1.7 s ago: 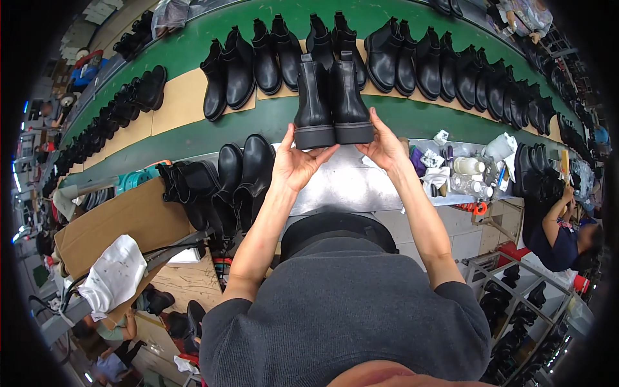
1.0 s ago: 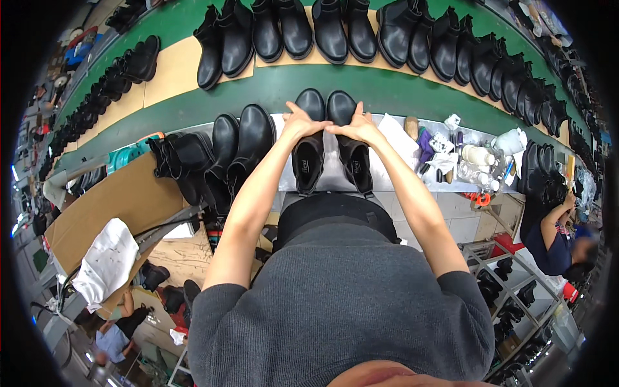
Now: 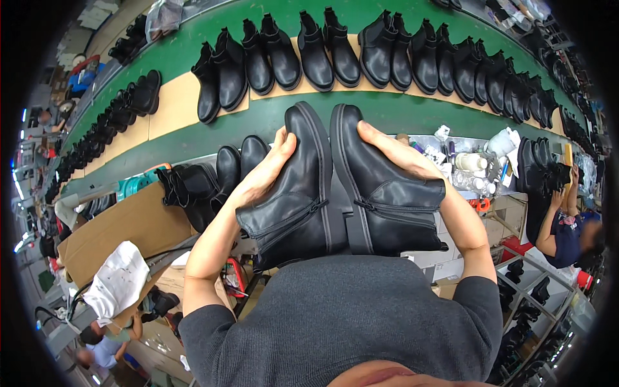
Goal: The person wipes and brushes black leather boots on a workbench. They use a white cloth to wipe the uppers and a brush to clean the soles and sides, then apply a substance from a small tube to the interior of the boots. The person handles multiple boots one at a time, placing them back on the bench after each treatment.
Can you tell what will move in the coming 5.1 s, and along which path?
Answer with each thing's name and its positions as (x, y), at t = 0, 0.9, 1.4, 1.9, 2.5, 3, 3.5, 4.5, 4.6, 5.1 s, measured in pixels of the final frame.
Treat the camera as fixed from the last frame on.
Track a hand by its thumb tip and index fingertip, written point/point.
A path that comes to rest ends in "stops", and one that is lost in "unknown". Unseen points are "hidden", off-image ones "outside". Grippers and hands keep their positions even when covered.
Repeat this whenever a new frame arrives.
black leather ankle boot: (295, 193) (296, 166) (296, 160) (297, 150) (297, 150) (297, 150) (297, 150) (295, 167) (293, 168) (289, 163)
black leather ankle boot: (379, 189) (382, 187) (334, 193) (349, 187) (359, 196) (355, 193) (329, 165) (377, 157) (389, 146) (398, 145)
tan rubber cleaning block: (402, 139) (403, 142) (403, 143) (396, 134) (364, 113) (363, 110) (397, 159) stops
left hand: (291, 134)/(298, 130) (301, 131)/(280, 125) (310, 122)/(314, 111) (309, 90)/(340, 111) (325, 93)/(352, 114) (330, 93)/(352, 113) (288, 116)/(309, 92) (305, 171)/(277, 151) (293, 169)/(282, 154) (275, 157)/(281, 140)
right hand: (364, 127)/(359, 137) (364, 120)/(360, 119) (389, 161)/(397, 151) (392, 124)/(398, 123) (355, 90)/(365, 92) (357, 89)/(367, 91) (361, 139)/(343, 138) (375, 149)/(361, 141) (381, 140)/(356, 130) (387, 135)/(363, 127)

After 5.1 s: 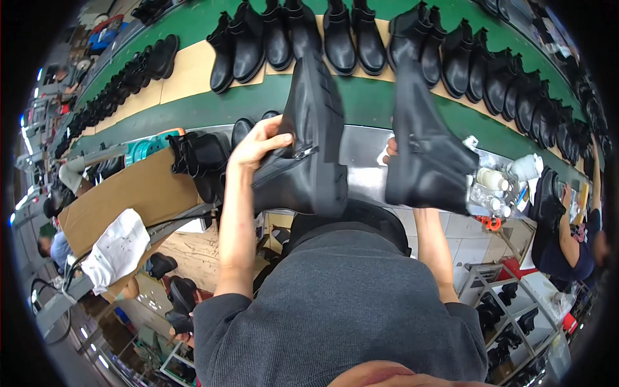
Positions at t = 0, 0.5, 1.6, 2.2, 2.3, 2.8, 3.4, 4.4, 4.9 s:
black leather ankle boot: (308, 150) (323, 130) (189, 28) (176, 47) stops
black leather ankle boot: (426, 150) (356, 138) (208, 30) (193, 40) stops
black leather ankle boot: (248, 44) (248, 44) (248, 44) (218, 24) (244, 38) (327, 151) (350, 157) (309, 174) (309, 174)
black leather ankle boot: (222, 54) (222, 54) (222, 54) (253, 45) (287, 75) (373, 148) (384, 125) (391, 162) (371, 178)
left hand: (293, 141)/(302, 122) (341, 168)/(321, 164) (196, 35)/(189, 38) (218, 44)/(214, 43) (247, 67)/(243, 63) (307, 146)/(309, 138) (288, 119)/(327, 133) (327, 110)/(309, 102) (377, 120)/(378, 96)
right hand: (417, 137)/(393, 122) (365, 148)/(370, 142) (372, 179)/(377, 142) (395, 170)/(398, 154) (398, 166)/(401, 152) (395, 137)/(404, 134) (394, 136)/(375, 139) (404, 158)/(375, 161) (361, 142)/(357, 137)

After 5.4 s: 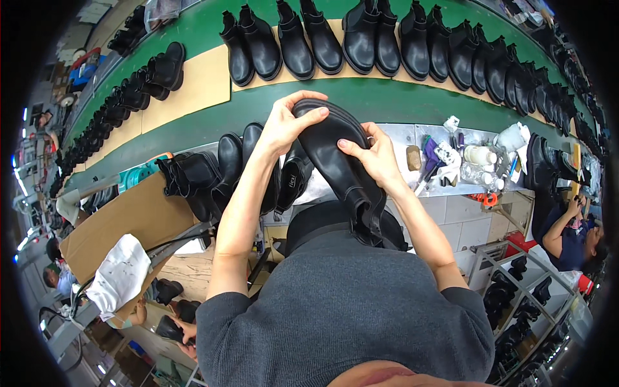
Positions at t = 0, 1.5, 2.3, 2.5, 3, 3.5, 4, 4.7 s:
black leather ankle boot: (294, 177) (317, 166) (319, 153) (324, 130) (308, 93) (290, 143) (309, 133) (303, 85)
black leather ankle boot: (340, 164) (364, 140) (358, 155) (362, 137) (348, 86) (376, 130) (379, 129) (348, 83)
left hand: (326, 112)/(325, 96) (323, 117)/(307, 111) (308, 155)/(322, 155) (304, 134)/(325, 135) (287, 102)/(308, 109) (281, 138)/(304, 121) (295, 124)/(311, 123) (277, 102)/(309, 97)
right hand: (341, 143)/(350, 132) (316, 141)/(324, 131) (362, 151)/(370, 155) (375, 126)/(358, 139) (367, 90)/(364, 103) (385, 116)/(362, 118) (394, 117)/(381, 114) (380, 104)/(365, 98)

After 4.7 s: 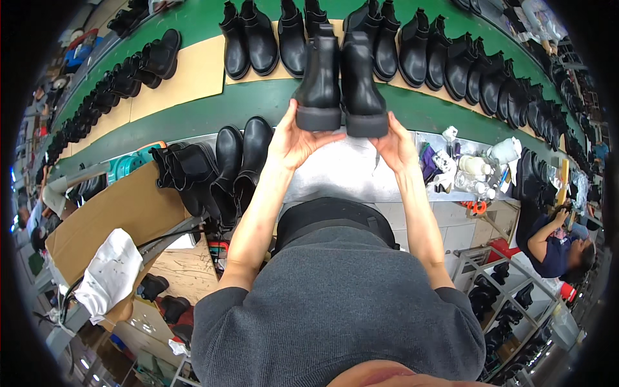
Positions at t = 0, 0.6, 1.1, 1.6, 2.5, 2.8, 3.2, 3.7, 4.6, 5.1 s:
black leather ankle boot: (319, 85) (317, 84) (310, 147) (310, 147) (310, 147) (310, 147) (310, 147) (310, 147) (299, 149) (314, 109)
black leather ankle boot: (363, 89) (365, 82) (374, 110) (389, 124) (412, 117) (408, 113) (407, 110) (410, 115) (348, 150) (346, 141)
purple-handled pen tool: hidden hidden hidden hidden hidden (475, 141) (457, 139) (456, 136) (448, 126) (448, 126)
small white-handled brush: (424, 188) (424, 188) (424, 188) (415, 198) (412, 179) stops
small white cloth: (444, 181) (444, 181) (444, 181) (444, 181) (429, 171) (438, 172) stops
left hand: (291, 99)/(322, 98) (294, 97)/(316, 94) (281, 143)/(273, 134) (387, 164)/(363, 105) (402, 159)/(361, 95) (405, 155)/(360, 93) (407, 151)/(362, 92) (404, 156)/(363, 94) (288, 142)/(293, 146) (293, 138)/(313, 142)
right hand: (392, 113)/(376, 105) (391, 108)/(384, 103) (394, 136)/(382, 131) (412, 185)/(418, 182) (455, 160)/(457, 161) (449, 136)/(446, 132) (414, 135)/(414, 131) (418, 135)/(418, 132) (364, 144)/(354, 152) (376, 130)/(364, 124)

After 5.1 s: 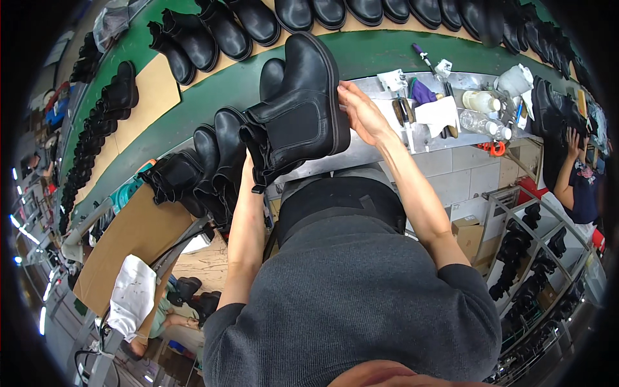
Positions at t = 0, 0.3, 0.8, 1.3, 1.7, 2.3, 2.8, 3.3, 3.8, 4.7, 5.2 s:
black leather ankle boot: (272, 82) (281, 107) (284, 119) (282, 115) (270, 103) (119, 80) (131, 82) stops
black leather ankle boot: (298, 111) (321, 89) (317, 106) (324, 108) (306, 102) (138, 63) (142, 68) stops
black leather ankle boot: (194, 41) (194, 41) (194, 41) (194, 41) (194, 41) (194, 41) (194, 46) (193, 29) (280, 129) (284, 125) (286, 122)
black leather ankle boot: (173, 54) (173, 54) (173, 54) (173, 54) (173, 54) (173, 54) (176, 68) (194, 63) (316, 134) (286, 117) (286, 117)
tan rubber cleaning block: (399, 111) (399, 111) (399, 111) (399, 111) (399, 111) (399, 111) (399, 111) (399, 111) (399, 111) (406, 112) (280, 123)
purple-handled pen tool: (426, 59) (426, 59) (426, 59) (416, 45) (435, 93) (431, 73) hidden hidden hidden hidden hidden
left hand: (256, 120)/(281, 116) (233, 103)/(265, 104) (256, 109)/(270, 104) (317, 153)/(293, 138) (278, 121)/(276, 116) (119, 79)/(114, 88) (165, 39)/(162, 40) (160, 66)/(171, 53) (283, 194)/(278, 190) (279, 123)/(287, 128) (267, 129)/(281, 127)
right hand: (341, 85)/(329, 82) (353, 66)/(335, 74) (339, 101)/(334, 108) (425, 57)/(424, 53) (440, 101)/(444, 92) (445, 103)/(454, 92) (392, 54)/(391, 38) (398, 108)/(399, 104) (404, 108)/(409, 105) (410, 110)/(419, 105) (286, 107)/(289, 102)

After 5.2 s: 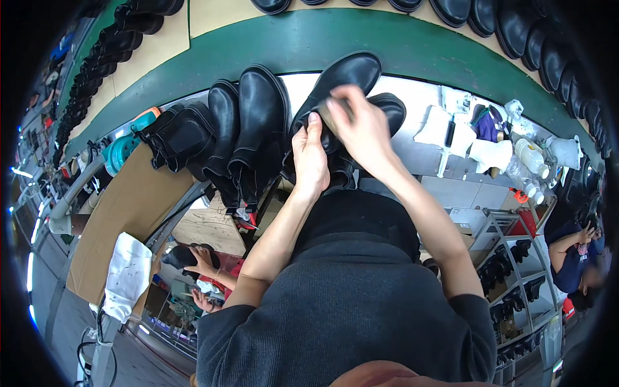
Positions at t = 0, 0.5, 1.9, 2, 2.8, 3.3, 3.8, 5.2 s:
black leather ankle boot: (331, 102) (332, 102) (335, 93) (336, 94) (326, 84) (323, 107) (355, 105) (314, 59)
black leather ankle boot: (372, 131) (372, 131) (372, 131) (372, 131) (372, 131) (368, 151) (378, 114) (370, 201)
tan rubber cleaning block: (334, 116) (332, 111) (347, 93) (350, 105) (423, 123) stops
left hand: (312, 113)/(329, 113) (316, 116)/(333, 116) (309, 104)/(334, 99) (308, 104)/(333, 98) (335, 190)/(324, 130) (354, 175)/(339, 172) (275, 94)/(320, 91) (300, 92)/(317, 89)
right hand: (345, 96)/(349, 88) (327, 92)/(334, 87) (343, 82)/(354, 75) (345, 92)/(356, 85) (427, 126)/(434, 108) (388, 112)/(403, 101) (409, 83)/(398, 88) (388, 142)/(391, 106)

